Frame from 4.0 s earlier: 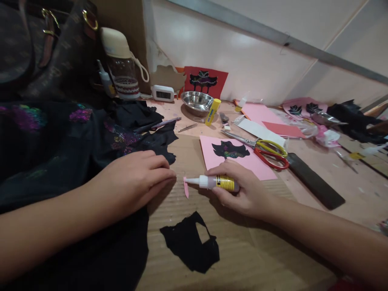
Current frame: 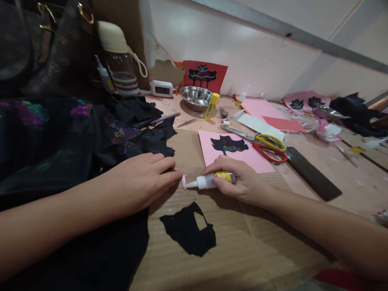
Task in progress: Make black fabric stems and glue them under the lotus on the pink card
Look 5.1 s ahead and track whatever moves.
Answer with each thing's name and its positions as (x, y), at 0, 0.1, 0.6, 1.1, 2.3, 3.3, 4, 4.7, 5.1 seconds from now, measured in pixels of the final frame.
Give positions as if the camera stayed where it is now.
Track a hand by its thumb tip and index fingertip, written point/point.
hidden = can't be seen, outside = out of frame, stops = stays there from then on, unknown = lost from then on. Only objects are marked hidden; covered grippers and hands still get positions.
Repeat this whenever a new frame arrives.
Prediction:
small glue bottle with yellow label: (212, 180) (212, 183) (211, 179) (219, 149) hidden (201, 107) (200, 121) (201, 124) (201, 124)
black fabric scrap with a hole: (189, 230) (189, 230) (189, 230) (189, 230) (189, 230) (189, 230) (189, 230) (189, 230) (181, 229)
left hand: (167, 181)/(181, 178) (167, 181)/(182, 178) (166, 181)/(181, 178) (165, 182)/(180, 179) (167, 179)/(177, 181) (168, 179)/(180, 179) (167, 179)/(180, 179) (175, 181)/(181, 177) (175, 181)/(180, 178)
right hand: (214, 178)/(203, 179) (215, 179)/(204, 181) (213, 176)/(203, 176) (217, 164)/(209, 153) unknown

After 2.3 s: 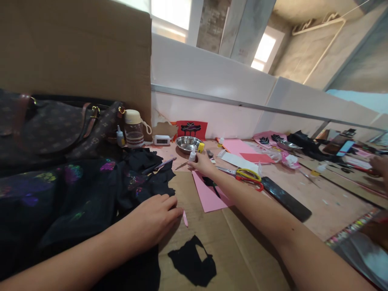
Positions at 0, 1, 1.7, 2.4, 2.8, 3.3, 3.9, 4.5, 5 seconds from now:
black fabric scrap with a hole: (193, 262) (193, 262) (193, 262) (193, 262) (186, 261) (197, 232) (204, 231) (211, 273) (211, 273)

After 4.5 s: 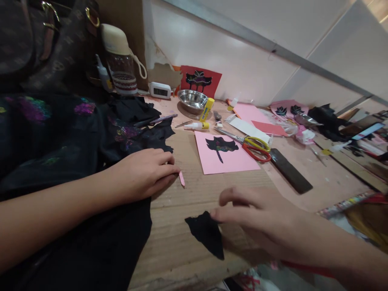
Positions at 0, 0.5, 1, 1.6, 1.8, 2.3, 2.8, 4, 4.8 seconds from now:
black fabric scrap with a hole: (207, 232) (204, 228) (207, 224) stops
metal tweezers: (184, 124) (184, 124) (184, 124) (184, 124) (188, 124) (207, 126) (220, 178) (189, 179) (189, 176)
right hand: (230, 228)/(210, 226) (199, 238)/(192, 220) (192, 214)/(192, 211) (179, 127)/(179, 121) (171, 128)/(171, 121) (208, 129)/(206, 129) (226, 181)/(217, 177) (198, 187)/(193, 188) (197, 188)/(193, 190)

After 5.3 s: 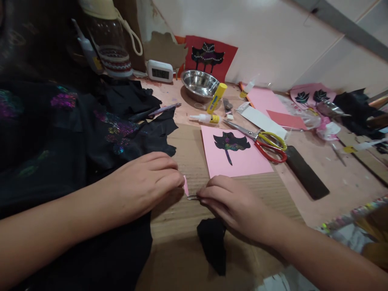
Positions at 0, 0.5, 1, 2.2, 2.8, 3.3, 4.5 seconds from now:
black fabric scrap with a hole: (212, 243) (212, 243) (214, 246) (197, 273) (200, 254) (215, 228) (206, 212)
metal tweezers: (195, 198) (207, 189) (235, 218) (235, 218) (235, 218) (235, 218) hidden
left hand: (174, 185)/(181, 188) (176, 173)/(176, 174) (178, 182)/(171, 187) outside/(217, 276) (230, 264)/(221, 204) (208, 242)/(216, 219) (193, 220)/(200, 192)
right hand: (204, 200)/(197, 201) (212, 190)/(207, 189) (223, 230)/(219, 222) (235, 254)/(209, 251) (225, 221)/(220, 233) (224, 221)/(212, 209) (206, 196)/(205, 199)

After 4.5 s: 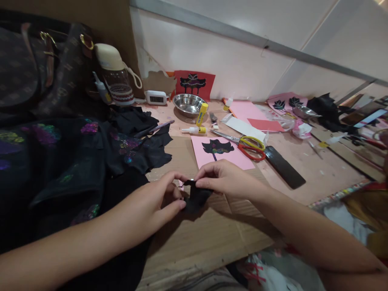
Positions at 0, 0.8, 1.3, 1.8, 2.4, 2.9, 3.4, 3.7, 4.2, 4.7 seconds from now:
black fabric scrap with a hole: (196, 198) (184, 194) (185, 192) (184, 187) (180, 185) stops
right hand: (195, 186)/(194, 189) (182, 185)/(180, 187) (183, 179)/(180, 184) (181, 176)/(179, 180) (179, 175)/(176, 177) (178, 175)/(177, 175) (179, 173)/(179, 174) (179, 172)/(179, 174) (180, 167)/(178, 168) (189, 190)/(182, 189)

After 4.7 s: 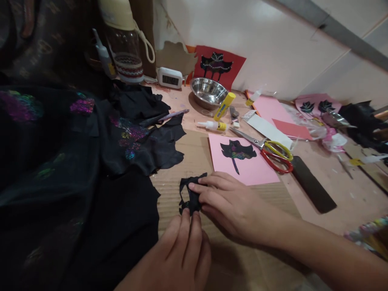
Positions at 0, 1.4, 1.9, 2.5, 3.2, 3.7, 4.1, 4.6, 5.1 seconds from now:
narrow pink paper strip: hidden (208, 180) (202, 187) (202, 192) (210, 195) (211, 199) (208, 199) stops
black fabric scrap with a hole: (192, 194) (209, 191) (207, 191) (208, 195) (216, 201) (218, 204) (215, 205) stops
left hand: (199, 256)/(202, 232) (198, 196)/(200, 169) (203, 197)/(202, 173) (202, 200)/(201, 168) (198, 169)/(184, 187) (204, 188)/(202, 184) (207, 208)/(200, 215) (205, 207)/(199, 214) (208, 206)/(196, 214)
right hand: (204, 206)/(194, 202) (221, 168)/(217, 174) (203, 195)/(208, 172) (207, 182)/(206, 168) (217, 182)/(217, 168) (217, 189)/(218, 170) (215, 186)/(213, 177) (207, 192)/(207, 174) (209, 189)/(208, 177)

